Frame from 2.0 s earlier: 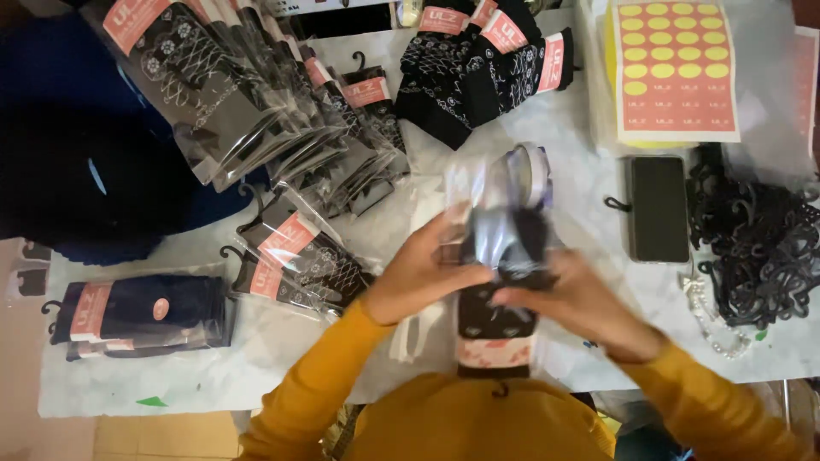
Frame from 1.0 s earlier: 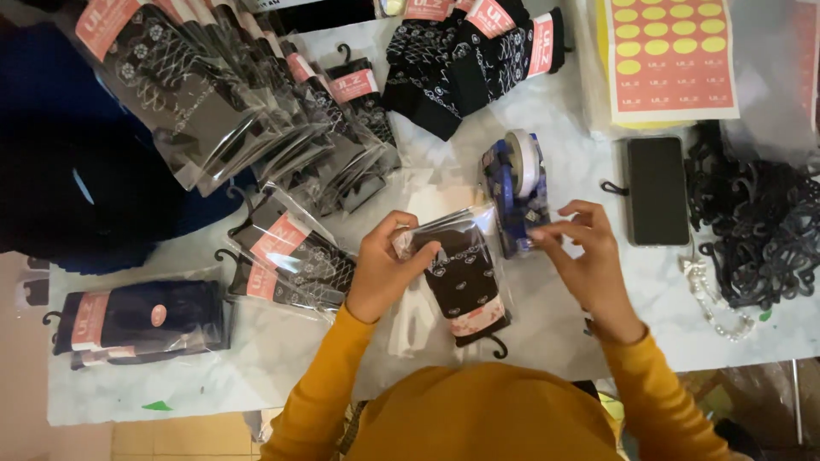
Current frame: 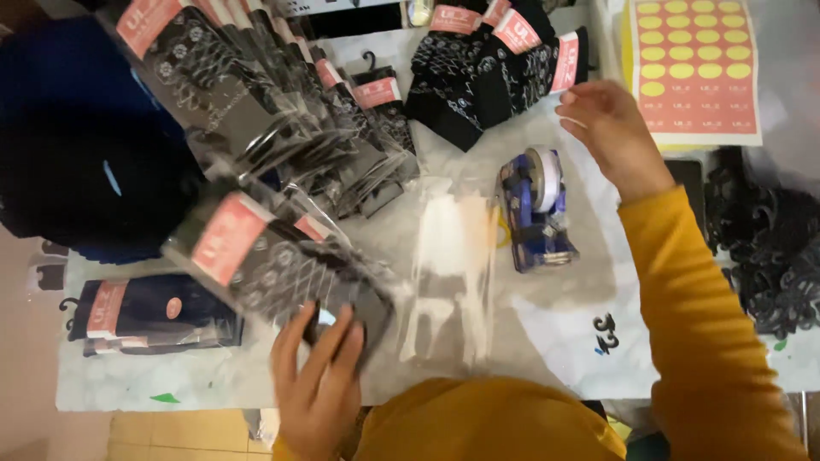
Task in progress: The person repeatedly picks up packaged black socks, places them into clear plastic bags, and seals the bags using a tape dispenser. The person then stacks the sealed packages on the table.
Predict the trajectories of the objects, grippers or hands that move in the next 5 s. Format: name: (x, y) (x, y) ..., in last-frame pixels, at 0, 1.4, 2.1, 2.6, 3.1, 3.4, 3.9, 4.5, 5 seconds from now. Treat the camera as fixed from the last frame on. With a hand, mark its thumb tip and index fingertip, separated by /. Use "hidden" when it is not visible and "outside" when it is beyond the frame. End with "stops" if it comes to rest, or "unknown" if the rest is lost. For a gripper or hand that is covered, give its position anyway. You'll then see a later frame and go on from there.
black patterned socks in clear bag: (284, 271) (309, 272) stops
black patterned socks with pink label: (536, 73) (623, 199) (574, 359) (533, 304) (494, 297) (504, 334) (454, 270) (494, 318) (527, 268)
clear plastic bag: hidden (436, 241) (412, 207) (432, 197) (456, 213) (485, 280) (458, 281) (496, 306) (525, 279)
left hand: (348, 350)/(356, 337) (423, 298)/(428, 288) (408, 202)/(396, 199) (421, 216)/(451, 199) (488, 269)/(494, 248) (472, 273)/(503, 264) (453, 224)/(463, 209) (506, 328)/(516, 297) (489, 344)/(518, 314)
right hand: (564, 103)/(576, 95) (645, 179)/(653, 173) (599, 345)/(622, 312) (545, 286)/(566, 232) (504, 314)/(502, 323) (556, 331)/(566, 355) (632, 285)/(649, 232) (569, 236)/(570, 238) (573, 240)/(525, 206)

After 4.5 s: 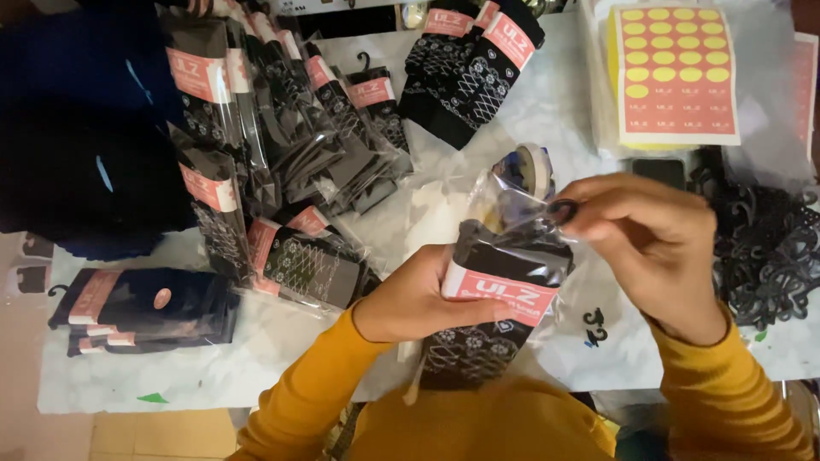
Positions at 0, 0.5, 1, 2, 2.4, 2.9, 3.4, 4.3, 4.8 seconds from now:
black patterned socks with pink label: (493, 307) (525, 258) (488, 303) (475, 292) (497, 304) (194, 96) (192, 109) stops
black patterned socks with pink label: (486, 74) (486, 74) (486, 74) (486, 74) (486, 74) (486, 74) (486, 76) (667, 258) (548, 351)
clear plastic bag: (493, 297) (523, 270) (490, 284) (475, 288) (497, 298) (194, 96) (192, 109) stops
clear plastic bag: hidden hidden hidden hidden hidden hidden (441, 256) (436, 262) (429, 201)
left hand: (506, 315)/(514, 287) (490, 329)/(516, 303) (495, 256)/(488, 249) (444, 255)/(435, 247) (476, 288)/(483, 268) (229, 168)/(233, 146) (437, 315)/(407, 259) (424, 309)/(416, 307) (402, 188)/(392, 188)
right hand: (566, 224)/(566, 227) (569, 230)/(524, 195) (492, 281)/(486, 243) (547, 275)/(551, 271) (501, 297)/(528, 267) (531, 104)/(548, 92) (511, 42)/(537, 54) (698, 230)/(705, 200) (570, 329)/(577, 314)

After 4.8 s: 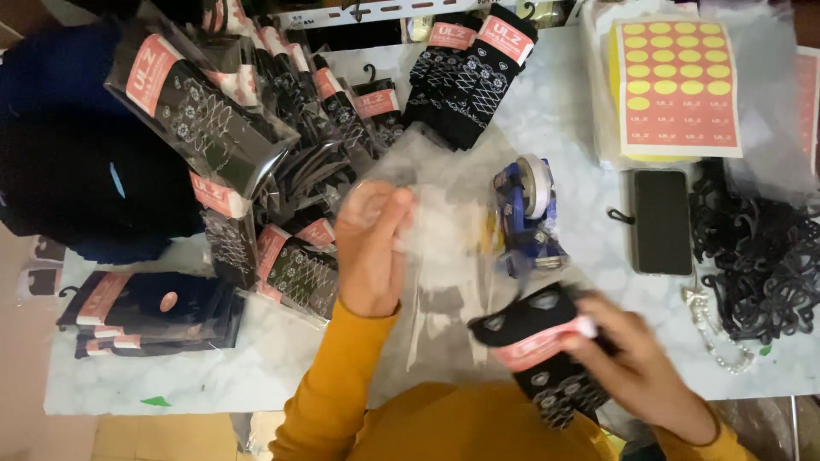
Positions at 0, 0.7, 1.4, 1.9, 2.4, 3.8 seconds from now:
black patterned socks with pink label: (545, 355) (523, 287) (484, 316) (508, 331) (475, 290) (556, 260)
clear plastic bag: (429, 205) (434, 209) (442, 221) (488, 281) (479, 268) (556, 260)
left hand: (403, 192)/(393, 192) (427, 191)/(409, 199) (471, 243)/(473, 212) (468, 268)/(484, 277) (498, 272)/(516, 237) (438, 272)/(497, 259)
right hand: (569, 334)/(577, 319) (534, 302)/(584, 250) (495, 332)/(492, 335) (558, 345)/(576, 364) (573, 278)/(569, 211) (536, 289)/(524, 285)

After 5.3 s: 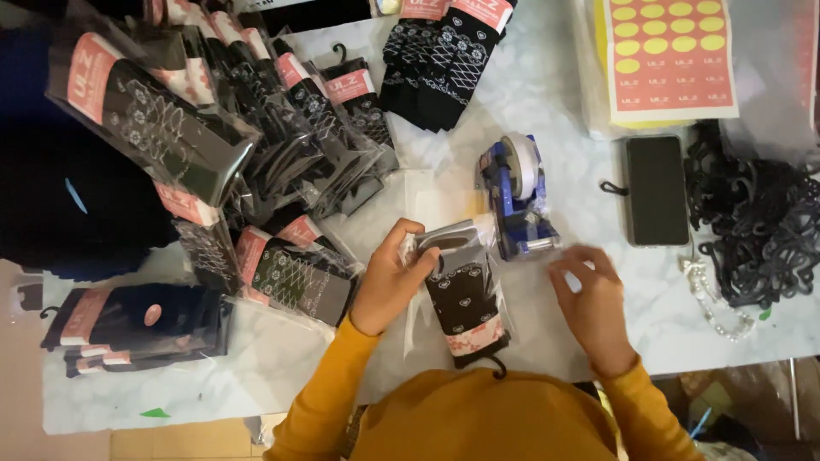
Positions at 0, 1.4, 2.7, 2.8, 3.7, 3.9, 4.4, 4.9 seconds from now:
black patterned socks with pink label: (464, 292) (100, 94) stops
black patterned socks with pink label: (457, 60) (462, 58) (528, 280) (528, 294) (489, 314) (532, 341) (477, 297) (487, 324)
clear plastic bag: (464, 288) (100, 94) stops
clear plastic bag: hidden (442, 258) (393, 181) (416, 185) (449, 226) (502, 272) (482, 270) (488, 302)
left hand: (432, 254)/(427, 243) (442, 305)/(410, 256) (357, 163)/(371, 163) (354, 167)/(395, 154) (451, 251)/(476, 240) (457, 255)/(474, 252) (492, 269)/(497, 251) (509, 307)/(516, 265)
right hand: (550, 270)/(550, 269) (488, 18)/(502, 33) (542, 277)/(554, 227) (547, 271)/(567, 205) (527, 369)/(524, 352) (566, 357)/(589, 368) (583, 222)/(570, 148) (570, 228)/(560, 237)

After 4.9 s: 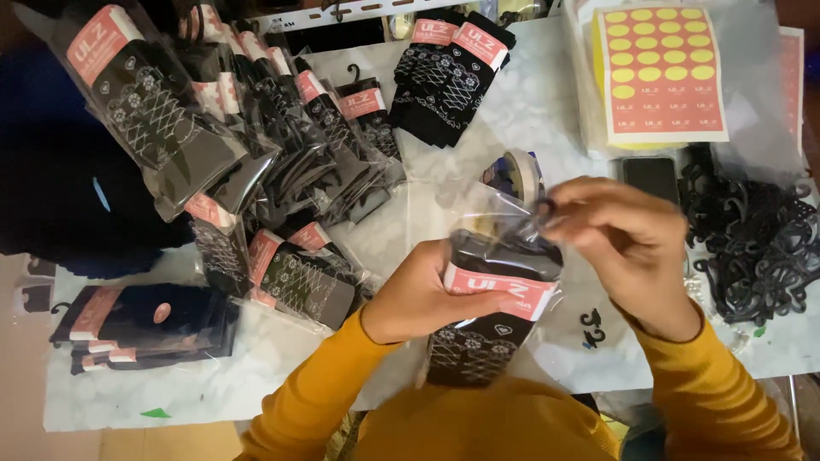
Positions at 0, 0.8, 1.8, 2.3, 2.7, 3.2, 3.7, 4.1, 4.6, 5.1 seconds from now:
black patterned socks with pink label: (489, 311) (503, 294) (472, 301) (480, 303) (183, 171) (123, 150) stops
black patterned socks with pink label: (460, 79) (460, 79) (460, 79) (460, 79) (460, 79) (460, 79) (456, 79) (458, 50) (549, 236) (527, 291)
clear plastic bag: (491, 295) (500, 269) (472, 297) (480, 301) (183, 171) (123, 150) stops
clear plastic bag: hidden hidden hidden hidden (438, 256) (438, 256) (437, 250) (401, 244) (434, 179) (490, 198)
left hand: (510, 304)/(517, 266) (486, 266)/(469, 196) (447, 268)/(433, 253) (456, 277)/(458, 259) (152, 236)/(205, 231) (319, 236)/(314, 218) (431, 286)/(417, 272) (408, 256)/(424, 274) (406, 170)/(394, 177) (472, 219)/(509, 194)
right hand: (566, 228)/(557, 239) (504, 292)/(504, 282) (541, 248)/(536, 243) (514, 294)/(520, 280) (511, 253)/(550, 246) (495, 64)/(508, 62) (480, 54)/(519, 59) (475, 37)/(484, 4) (585, 243)/(623, 197) (550, 263)/(589, 207)

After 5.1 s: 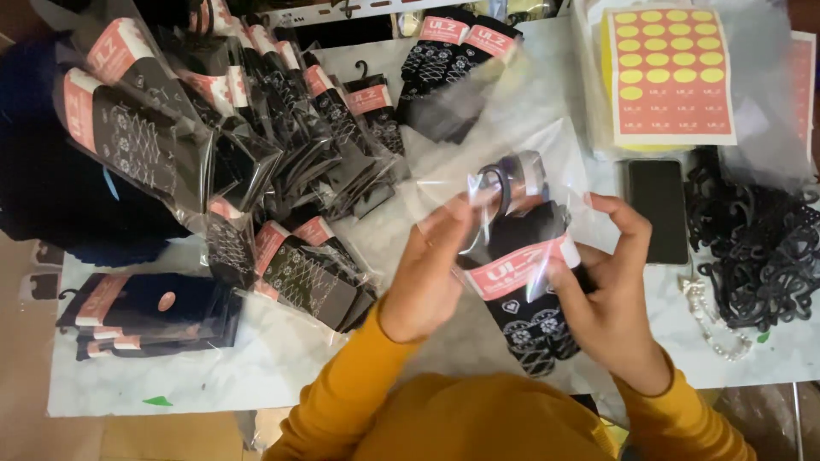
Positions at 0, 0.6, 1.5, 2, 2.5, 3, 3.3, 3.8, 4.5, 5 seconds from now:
black patterned socks with pink label: (528, 284) (488, 272) (484, 292) (505, 303) (529, 269) (489, 293) (501, 307) (471, 287) (471, 292) (500, 305)
clear plastic bag: (493, 192) (447, 194) (492, 265) (512, 288) (524, 285) (491, 279) (501, 302) (471, 284) (471, 290) (500, 300)
left hand: (475, 213)/(513, 190) (478, 270)/(491, 239) (505, 263)/(509, 243) (522, 305)/(530, 274) (467, 334)/(529, 296) (489, 246)/(485, 241) (471, 272)/(484, 271) (439, 247)/(430, 233) (430, 254)/(425, 244) (473, 294)/(479, 271)
right hand: (552, 261)/(592, 206) (511, 303)/(517, 320) (614, 216)/(599, 154) (579, 190)/(619, 223) (539, 281)/(526, 249) (505, 258)/(495, 225) (535, 256)/(524, 255) (542, 257)/(545, 260) (546, 269)/(551, 266) (502, 301)/(538, 267)

